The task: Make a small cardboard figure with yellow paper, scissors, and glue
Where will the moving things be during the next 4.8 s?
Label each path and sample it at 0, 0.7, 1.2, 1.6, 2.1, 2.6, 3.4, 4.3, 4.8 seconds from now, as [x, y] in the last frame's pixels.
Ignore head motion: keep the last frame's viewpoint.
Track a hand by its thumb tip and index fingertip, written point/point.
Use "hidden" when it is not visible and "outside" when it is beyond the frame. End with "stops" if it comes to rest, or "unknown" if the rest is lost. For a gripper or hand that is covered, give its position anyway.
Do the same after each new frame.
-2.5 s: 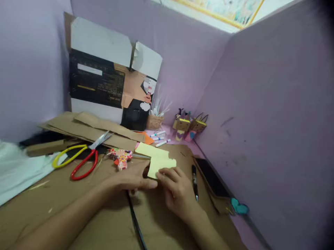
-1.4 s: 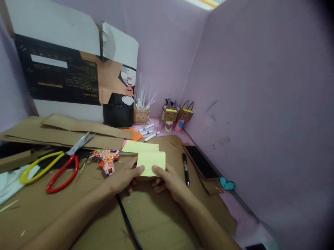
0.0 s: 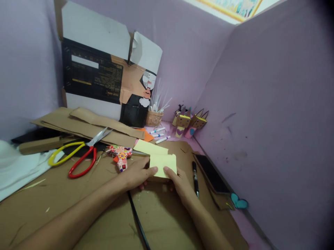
small yellow paper piece: [163, 165] [167, 162] [173, 165] [169, 167] [167, 166] [166, 165] [171, 157] [177, 158] [175, 158]
small cardboard box: [158, 179] [149, 166] [155, 170] [152, 174] hidden hidden [160, 168] [164, 169] [165, 170]
large yellow paper sheet: [150, 149] [140, 151] [145, 154] [143, 153] [141, 152] [139, 152] [147, 148] [147, 161] [146, 159]
left hand: [159, 168]/[157, 166] [165, 174]/[161, 158] [162, 164]/[160, 163] [159, 160]/[154, 162] [159, 158]/[152, 164] [160, 159]/[154, 162] [158, 155]/[158, 157] unknown
right hand: [165, 167]/[162, 172] [168, 171]/[163, 160] [168, 165]/[167, 155] [165, 167]/[166, 155] [164, 168]/[165, 156] [165, 168]/[164, 155] [169, 160]/[166, 156] [176, 160]/[173, 153] [175, 161]/[172, 155]

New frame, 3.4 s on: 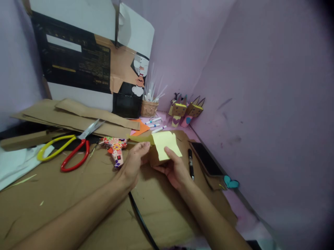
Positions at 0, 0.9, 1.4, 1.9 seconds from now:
large yellow paper sheet: [142, 138] [143, 152] stops
right hand: [164, 148]/[161, 145] [171, 148]/[168, 142] stops

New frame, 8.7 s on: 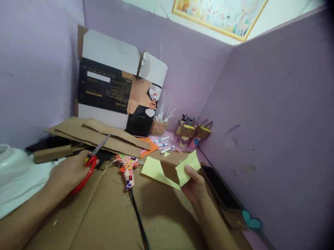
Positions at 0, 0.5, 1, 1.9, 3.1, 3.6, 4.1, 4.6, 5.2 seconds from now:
small yellow paper piece: [188, 167] [156, 203] [147, 215] [159, 184] [164, 173] [159, 168] [152, 173] [159, 178] [162, 172]
small cardboard box: [171, 169] [157, 186] [150, 196] [171, 179] [175, 177] [172, 176] [157, 189] [157, 198] [161, 193]
red and yellow scissors: [91, 161] [106, 175] [127, 195] hidden hidden [83, 167] stops
right hand: [184, 166]/[176, 150] [149, 207]/[159, 163] [146, 224]/[153, 165] [155, 190]/[157, 164] [161, 176]/[162, 165] [167, 169]/[163, 166] [165, 186]/[160, 161] [156, 205]/[153, 179] [164, 201]/[163, 182]

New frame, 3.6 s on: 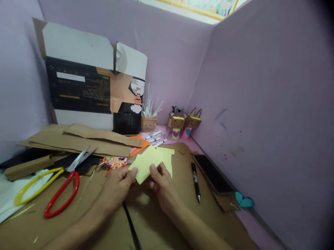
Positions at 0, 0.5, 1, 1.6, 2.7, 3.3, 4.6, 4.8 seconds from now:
small yellow paper piece: [145, 165] [137, 171] [146, 175] [148, 169] [129, 159] [124, 158] [126, 161] [127, 162]
small cardboard box: [158, 171] [143, 187] [144, 196] [150, 190] [151, 185] stops
left hand: [142, 169]/[136, 184] [129, 170]/[124, 184] [139, 178]/[133, 189] [142, 175]/[132, 189] [120, 164]/[112, 175] [115, 162]/[109, 174] unknown
right hand: [152, 165]/[149, 162] [151, 183]/[146, 158] [143, 203]/[140, 177] [153, 198]/[152, 178] [164, 179]/[159, 177] [162, 174]/[159, 178] [160, 177]/[158, 181] [160, 178]/[159, 183]

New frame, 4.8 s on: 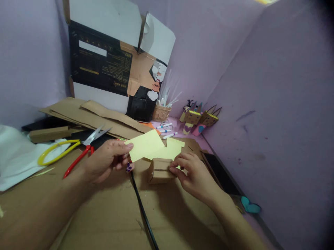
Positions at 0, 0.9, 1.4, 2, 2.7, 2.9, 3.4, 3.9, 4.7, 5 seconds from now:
small yellow paper piece: [145, 145] [180, 153] [197, 157] [219, 155] [265, 162] [268, 164] [238, 155] [206, 137] [195, 140] [194, 139]
floral glue gun: [129, 166] [129, 166] [123, 147] [100, 114] [185, 124] [189, 129] [182, 141] [178, 135] stops
left hand: [136, 146]/[130, 156] [112, 146]/[112, 152] [135, 162]/[129, 146] [110, 127]/[95, 121] [193, 136]/[188, 128] [193, 140]/[189, 133] [193, 130]/[187, 128] [109, 148]/[112, 151] [136, 216]/[139, 223] [140, 153]/[138, 158]

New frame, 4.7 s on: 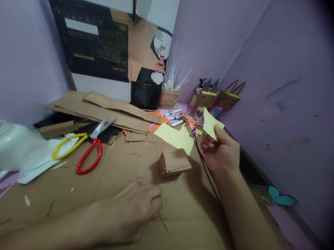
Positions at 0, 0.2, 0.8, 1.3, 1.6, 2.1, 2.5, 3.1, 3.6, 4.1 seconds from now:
left hand: [148, 208]/[151, 216] [147, 143]/[145, 149] [148, 143]/[151, 141] [177, 160]/[177, 164] [133, 127]/[133, 133] [118, 130]/[117, 135] [161, 144]/[164, 151] [174, 157]/[177, 163] [180, 156]/[177, 151] [176, 166]/[171, 137]
right hand: [213, 124]/[215, 132] [213, 126]/[215, 133] [207, 129]/[212, 134] [209, 128]/[213, 133] [210, 127]/[214, 134] [211, 126]/[215, 134] [214, 124]/[213, 131] [218, 124]/[215, 129] stops

